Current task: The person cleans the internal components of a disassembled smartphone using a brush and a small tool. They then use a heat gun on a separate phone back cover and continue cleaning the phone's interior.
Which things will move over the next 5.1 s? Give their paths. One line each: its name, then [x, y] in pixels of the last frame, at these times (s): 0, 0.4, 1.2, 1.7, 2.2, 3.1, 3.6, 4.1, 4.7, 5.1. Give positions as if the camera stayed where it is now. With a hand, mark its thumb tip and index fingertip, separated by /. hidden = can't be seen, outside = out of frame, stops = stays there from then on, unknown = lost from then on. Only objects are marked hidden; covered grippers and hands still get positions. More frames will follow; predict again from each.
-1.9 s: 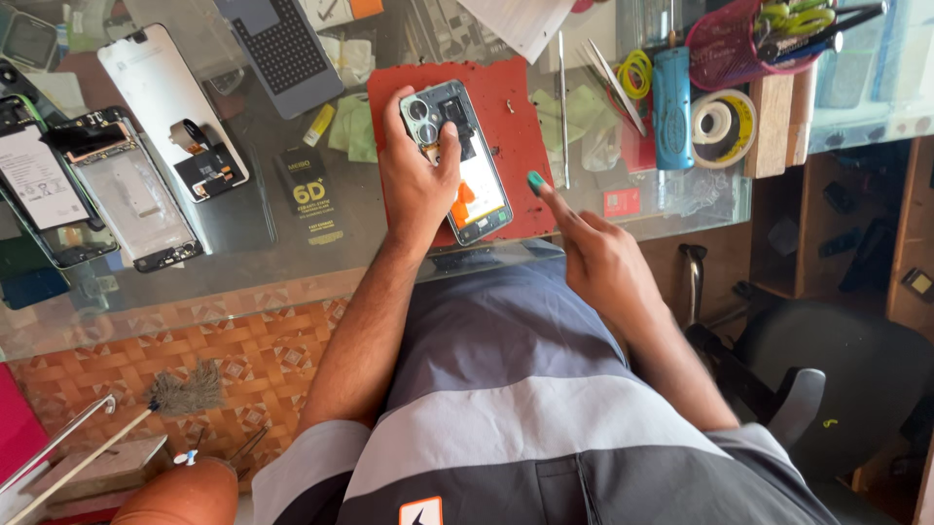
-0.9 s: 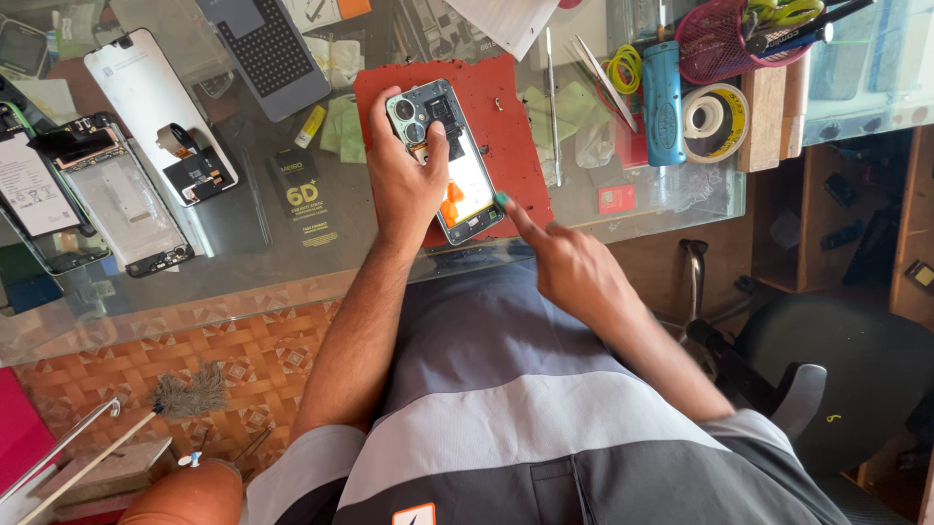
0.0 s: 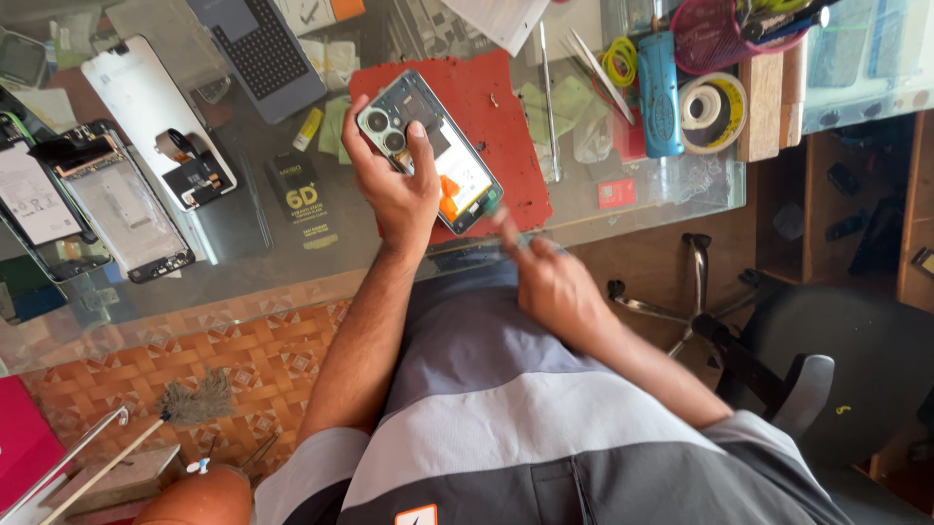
opened smartphone with orange battery tab: [432, 153] [434, 156] [440, 157] [428, 184] [420, 195] stops
green toothbrush: [512, 235] [489, 244] [618, 119] [543, 154] stops
grey phone back cover: [257, 44] [257, 44] [257, 44] [257, 44] [257, 44] [257, 44] [269, 67] [288, 80] [244, 61] [389, 135]
left hand: [413, 128]/[363, 99] [418, 130]/[365, 101] [405, 163]/[374, 151] [401, 183]/[386, 167] [431, 216]/[374, 155] [414, 187]/[343, 122] [359, 149]/[315, 114] [333, 121]/[243, 112] [266, 91]/[244, 84] [360, 156]/[364, 139]
right hand: [526, 267]/[501, 208] [515, 273]/[482, 225] [588, 159]/[594, 103] [475, 225]/[466, 167] [486, 208]/[472, 166] [565, 103]/[593, 65] [583, 79]/[626, 23] [615, 85]/[650, 47] [607, 145]/[617, 131] [652, 110]/[701, 78]

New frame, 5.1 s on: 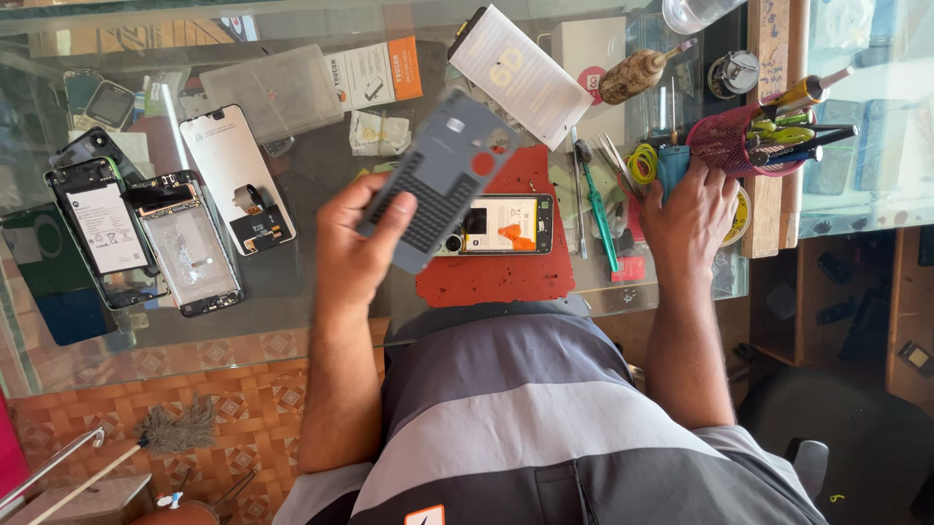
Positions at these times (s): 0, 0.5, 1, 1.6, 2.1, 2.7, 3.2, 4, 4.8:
grey phone back cover: [438, 181] [484, 211] [497, 208] [498, 204] [498, 200] [498, 195] [501, 195] [503, 201] [493, 197]
blue electric tool with thin metal tip: [673, 181] [628, 215] [529, 256] [528, 257] [525, 257] [523, 254] [525, 253] [527, 245] [521, 245]
left hand: [412, 195]/[415, 182] [461, 206]/[455, 183] [473, 207]/[471, 193] [475, 205]/[470, 191] [478, 207]/[471, 193] [481, 208]/[473, 194] [477, 210]/[471, 194] [476, 209]/[488, 198] [470, 202]/[475, 200]
right hand: [654, 183]/[696, 161] [624, 225]/[641, 192] [533, 273]/[546, 221] [532, 276]/[546, 226] [528, 274]/[544, 224] [528, 269]/[545, 222] [529, 271]/[544, 223] [538, 267]/[542, 206] [537, 265]/[544, 210]

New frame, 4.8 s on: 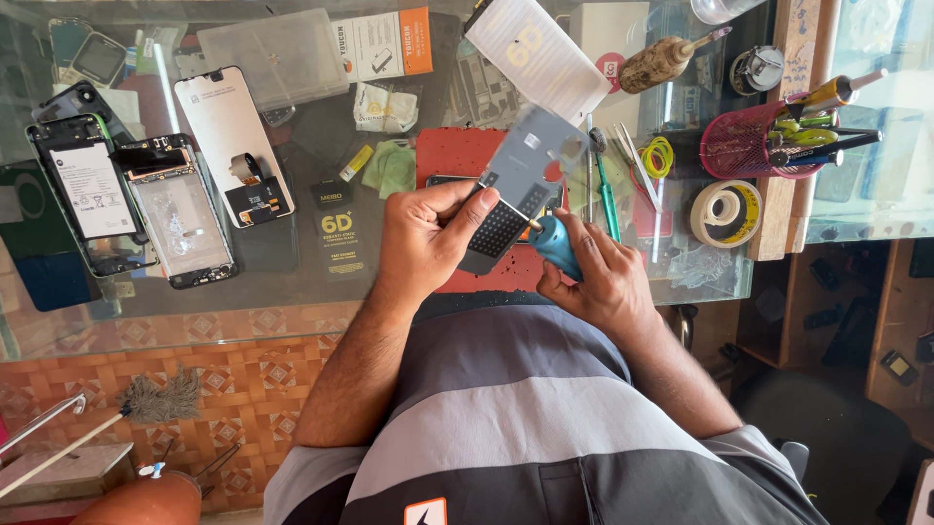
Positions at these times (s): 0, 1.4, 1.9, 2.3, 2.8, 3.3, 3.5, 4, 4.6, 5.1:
grey phone back cover: [514, 190] [520, 187] [522, 186] [519, 183] [519, 181] [515, 174] [517, 176] [514, 174] [503, 171] [495, 209]
left hand: [490, 193]/[495, 191] [498, 195]/[493, 173] [496, 192]/[493, 173] [498, 194]/[495, 177] [494, 190]/[494, 190] [493, 188]/[493, 175] [494, 190]/[494, 180] [493, 190]/[491, 169] [489, 194]/[465, 175] [488, 181]/[492, 177]

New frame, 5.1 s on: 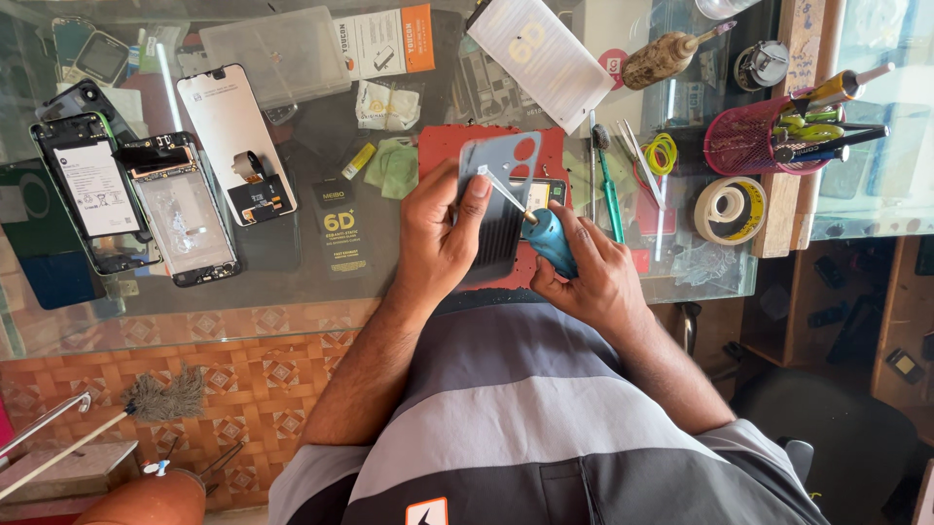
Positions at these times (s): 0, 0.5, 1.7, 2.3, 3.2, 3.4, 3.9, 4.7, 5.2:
grey phone back cover: [492, 207] [495, 225] [495, 223] [493, 230] [502, 216] [501, 213] [489, 207] [353, 186] [350, 170]
blue electric tool with thin metal tip: [550, 242] [548, 244] [547, 247] [557, 243] [539, 248] [539, 248] [553, 238] [683, 179] [681, 164]
left hand: [485, 179]/[489, 175] [492, 191]/[499, 155] [490, 193]/[490, 147] [484, 190]/[492, 160] [483, 189]/[483, 161] [481, 187]/[480, 161] [454, 164]/[460, 146] [347, 111]/[313, 82] [489, 227]/[464, 174]
right hand: [541, 256]/[556, 200] [539, 258]/[555, 202] [542, 262]/[553, 204] [548, 258]/[561, 202] [532, 262]/[551, 208] [531, 263]/[551, 207] [545, 251]/[560, 197] [660, 184]/[713, 151] [662, 162]/[711, 134]

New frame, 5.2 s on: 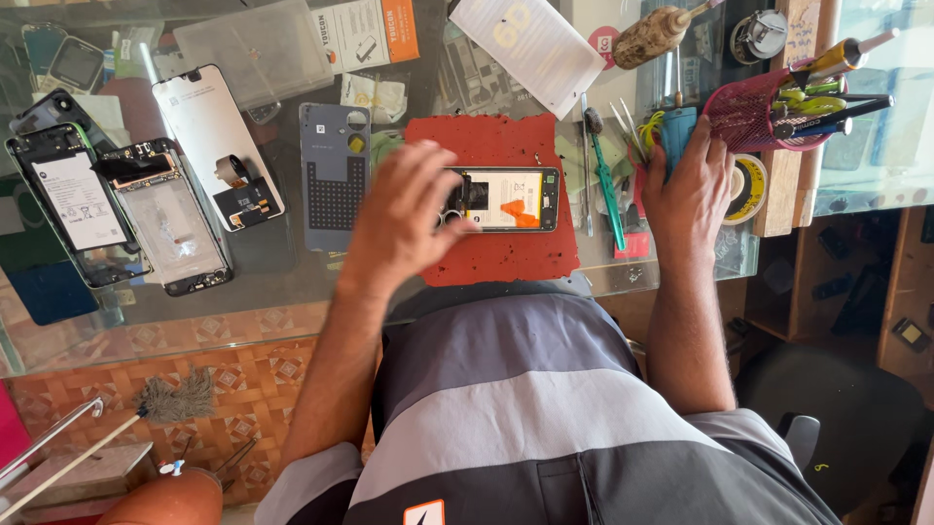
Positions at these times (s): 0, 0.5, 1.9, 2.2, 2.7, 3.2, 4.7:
thin metal pry tool: [587, 165] [587, 165] [566, 230] [586, 222] [615, 257] [586, 273] [571, 263]
left hand: [479, 225]/[451, 171] [521, 233]/[523, 196] [516, 196]/[525, 193] [520, 207]/[528, 191] [543, 224]/[549, 206] [533, 221]/[543, 187] [535, 217]/[543, 182]
right hand: [658, 147]/[708, 116] [603, 185]/[617, 172] [592, 246]/[586, 242] [618, 238]/[609, 228] [573, 231]/[562, 219] [560, 226]/[563, 205] [551, 206]/[554, 192]

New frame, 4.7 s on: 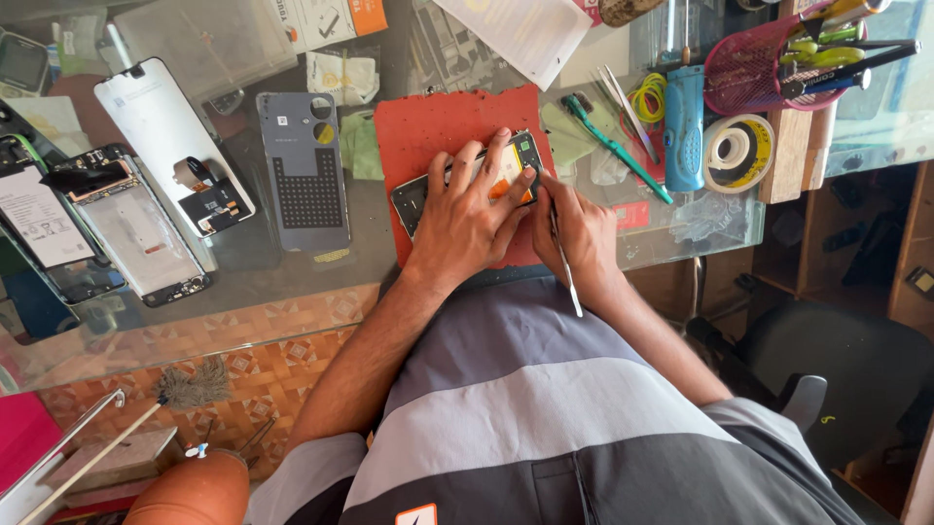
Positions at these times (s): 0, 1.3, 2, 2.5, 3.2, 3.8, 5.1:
thin metal pry tool: [563, 255] [562, 249] [566, 215] [573, 253] [615, 266] [573, 264] [534, 217]
left hand: [524, 207]/[531, 169] [519, 208]/[530, 167] [519, 212]/[517, 184] [522, 209]/[526, 172] [525, 236]/[535, 225] [418, 141]/[397, 142] [502, 223]/[495, 182]
right hand: [540, 193]/[543, 178] [532, 178]/[541, 172] [521, 167]/[526, 155] [542, 195]/[551, 192] [551, 238]/[543, 236] [547, 216]/[550, 202] [507, 180]/[511, 168]

